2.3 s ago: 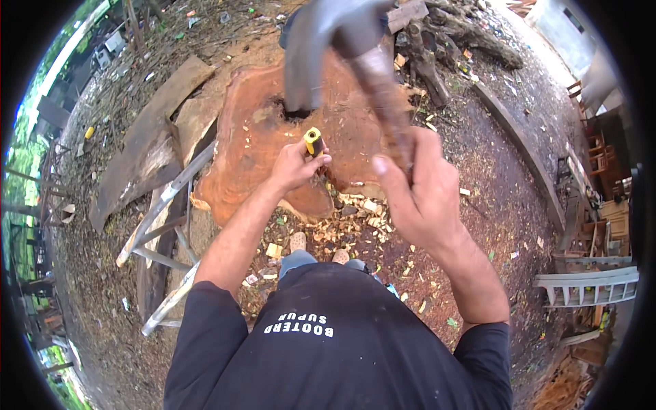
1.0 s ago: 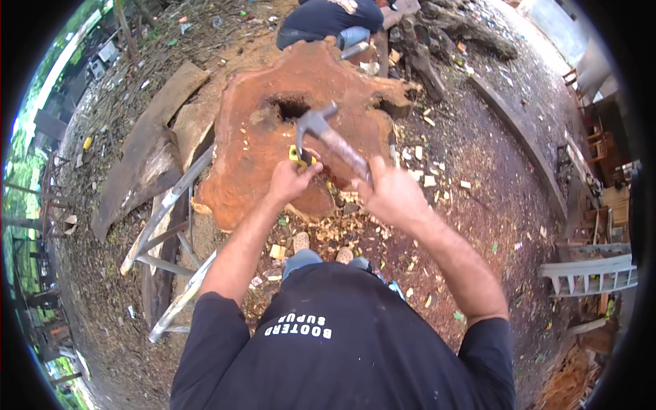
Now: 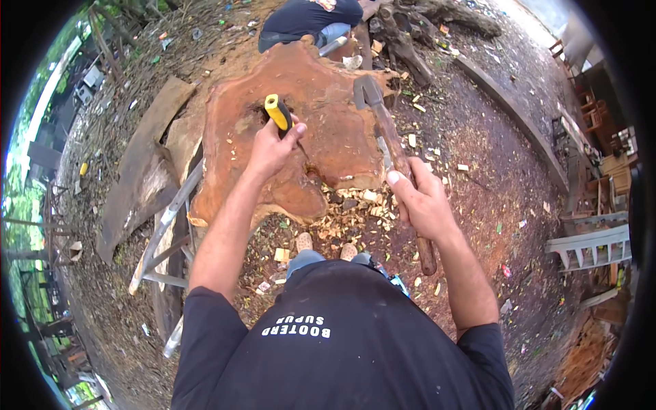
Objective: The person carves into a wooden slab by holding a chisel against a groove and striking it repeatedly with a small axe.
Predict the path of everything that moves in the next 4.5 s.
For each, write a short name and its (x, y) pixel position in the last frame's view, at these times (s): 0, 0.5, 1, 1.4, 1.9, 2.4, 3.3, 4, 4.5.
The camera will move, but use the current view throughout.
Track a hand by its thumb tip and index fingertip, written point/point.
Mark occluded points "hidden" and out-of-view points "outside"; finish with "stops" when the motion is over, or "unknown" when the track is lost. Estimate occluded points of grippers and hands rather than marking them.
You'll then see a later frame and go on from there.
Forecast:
chisel with yellow and black handle: (290, 128) (295, 147) (300, 160) (304, 161) (293, 177) (292, 151) (342, 220) (337, 216) (328, 215)
claw hammer with wooden handle: (397, 159) (406, 191) (402, 200) (396, 192) (342, 181) (393, 193) (383, 277) (371, 311) (349, 295)
left hand: (299, 124)/(292, 121) (305, 145)/(305, 138) (308, 157)/(308, 152) (313, 158)/(310, 153) (309, 175)/(301, 164) (298, 150)/(299, 139) (348, 241)/(353, 232) (343, 237)/(350, 227) (329, 230)/(339, 227)
right hand: (391, 172)/(393, 171) (401, 200)/(402, 204) (397, 207)/(397, 213) (392, 201)/(399, 204) (349, 196)/(363, 190) (388, 204)/(393, 201) (372, 281)/(371, 276) (361, 300)/(371, 299) (334, 282)/(338, 282)

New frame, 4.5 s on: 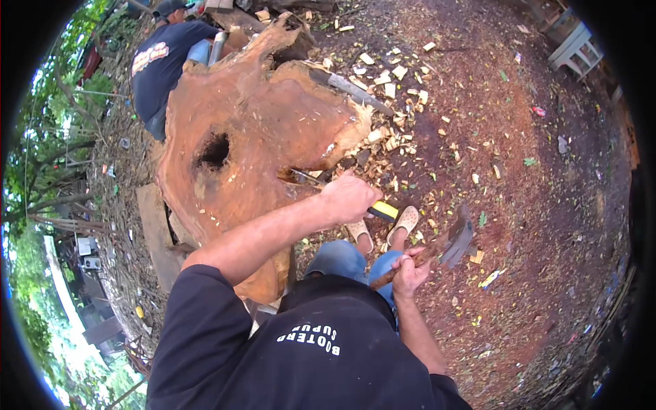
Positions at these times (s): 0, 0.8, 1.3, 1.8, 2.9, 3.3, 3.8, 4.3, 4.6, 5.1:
chisel with yellow and black handle: (348, 196) (339, 187) (344, 193) (346, 198) (338, 189) (340, 187) (346, 201) (341, 195) (340, 189) (336, 185)
claw hammer with wooden handle: (426, 254) (420, 240) (420, 243) (411, 248) (413, 248) (409, 242) (406, 250) (407, 256) (381, 242) (401, 239)
left hand: (361, 208)/(368, 199) (355, 197)/(359, 186) (365, 210)/(363, 198) (364, 217)/(363, 198) (355, 200)/(355, 181) (362, 201)/(358, 185) (368, 220)/(365, 201) (357, 211)/(357, 195) (358, 204)/(357, 187) (357, 195)/(359, 172)
right hand: (404, 253)/(407, 250) (404, 240)/(408, 237) (408, 245)/(411, 240) (398, 252)/(401, 246) (392, 245)/(395, 240) (397, 244)/(401, 238) (397, 250)/(399, 245) (391, 253)/(395, 249) (372, 247)/(376, 241) (391, 240)/(393, 234)

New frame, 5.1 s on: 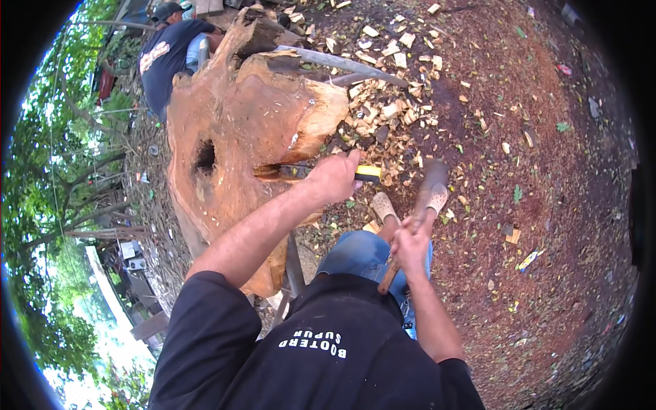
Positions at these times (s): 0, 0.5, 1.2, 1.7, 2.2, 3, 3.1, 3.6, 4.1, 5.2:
chisel with yellow and black handle: (332, 171) (332, 169) (329, 177) (300, 185) (299, 186) (375, 185) (363, 182) (347, 182) (343, 183) (338, 181)
claw hammer with wooden handle: (413, 225) (436, 222) (439, 238) (437, 235) (438, 236) (444, 245) (447, 247) (444, 243) (440, 245) (397, 228)
left hand: (357, 180)/(357, 154) (358, 177)/(354, 156) (351, 188)/(347, 175) (340, 173)/(322, 174) (342, 180)/(326, 179) (427, 206)/(420, 183) (423, 195)/(408, 178) (380, 201)/(375, 175) (373, 200)/(364, 178) (351, 190)/(353, 179)
right hand: (401, 227)/(404, 220) (415, 220)/(422, 212) (430, 237)/(433, 231) (431, 234)/(431, 227) (430, 234)/(430, 229) (438, 231)/(437, 234) (442, 232)/(440, 236) (435, 236)/(435, 234) (429, 246)/(432, 239) (384, 234)/(388, 227)

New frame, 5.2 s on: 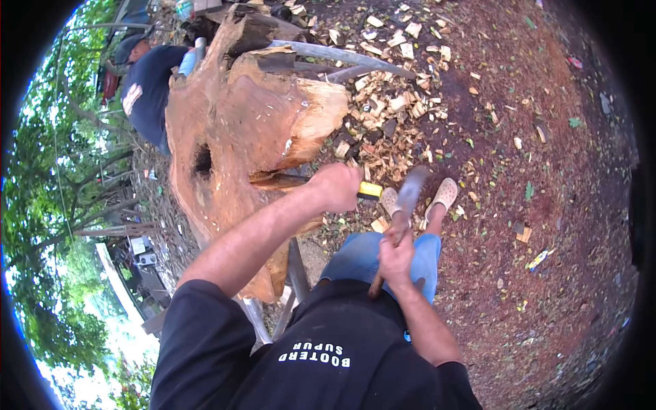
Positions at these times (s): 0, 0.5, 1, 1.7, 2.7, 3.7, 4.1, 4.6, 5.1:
chisel with yellow and black handle: (333, 184) (330, 186) (382, 161) (327, 182) (315, 185) (324, 177) (369, 179) (319, 193) (319, 193)
claw hammer with wooden handle: (397, 230) (387, 231) (448, 241) (445, 246) (478, 259) (435, 239) stops
left hand: (347, 194)/(349, 182) (347, 196)/(347, 180) (412, 167)/(407, 148) (349, 186)/(350, 171) (344, 189)/(342, 175) (349, 199)/(339, 186) (397, 207)/(392, 187) (350, 204)/(346, 187) (351, 206)/(345, 191)
right hand: (384, 236)/(387, 229) (375, 236)/(384, 228) (435, 237)/(441, 232) (430, 244)/(438, 237) (446, 243)/(454, 236) (423, 241)/(428, 234) stops

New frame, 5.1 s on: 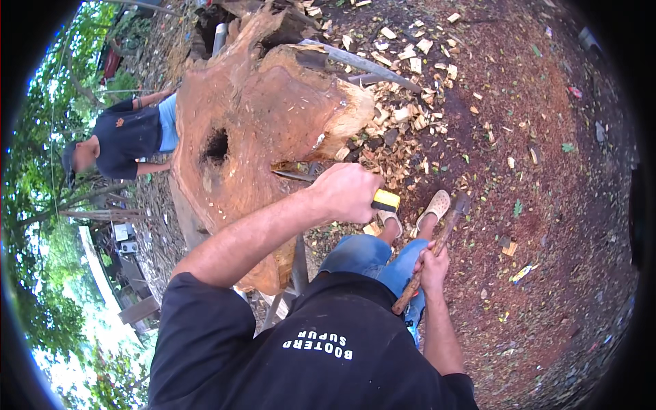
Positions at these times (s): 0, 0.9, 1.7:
chisel with yellow and black handle: (341, 189) (337, 186) (360, 154)
claw hammer with wooden handle: (436, 249) (415, 257) (426, 245)
left hand: (371, 204)/(366, 190) (360, 202)/(357, 190) (402, 151)/(391, 149)
right hand: (425, 248)/(429, 241) (396, 250)/(401, 250) (413, 246)/(418, 242)

